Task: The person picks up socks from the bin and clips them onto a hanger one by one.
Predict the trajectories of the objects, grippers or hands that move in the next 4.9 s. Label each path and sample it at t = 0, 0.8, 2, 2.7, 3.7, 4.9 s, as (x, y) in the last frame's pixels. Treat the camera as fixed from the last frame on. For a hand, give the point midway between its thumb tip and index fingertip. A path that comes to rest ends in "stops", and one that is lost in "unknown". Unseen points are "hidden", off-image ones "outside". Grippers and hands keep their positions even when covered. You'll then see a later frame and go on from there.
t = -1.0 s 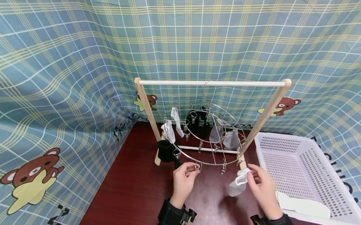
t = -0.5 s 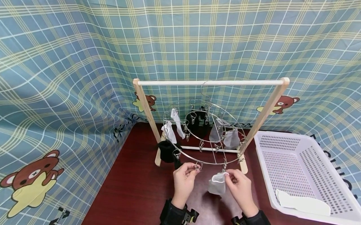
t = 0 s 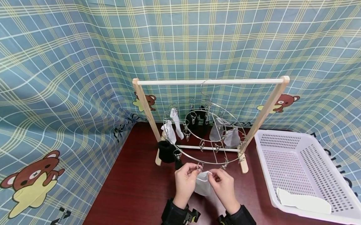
white sock: (203, 184) (202, 180) (184, 171) (177, 167) stops
left hand: (200, 169) (199, 169) (177, 159) (191, 167) (202, 168) (199, 172)
right hand: (210, 174) (207, 171) (226, 165) (223, 168) (222, 170) (227, 165)

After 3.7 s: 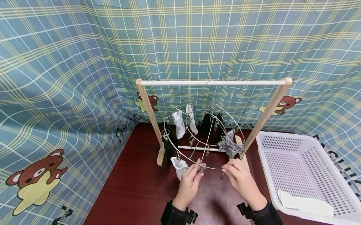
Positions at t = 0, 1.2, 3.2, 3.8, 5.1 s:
white sock: (305, 204) (305, 204) hidden hidden (253, 178)
left hand: (204, 168) (201, 172) (202, 176) stops

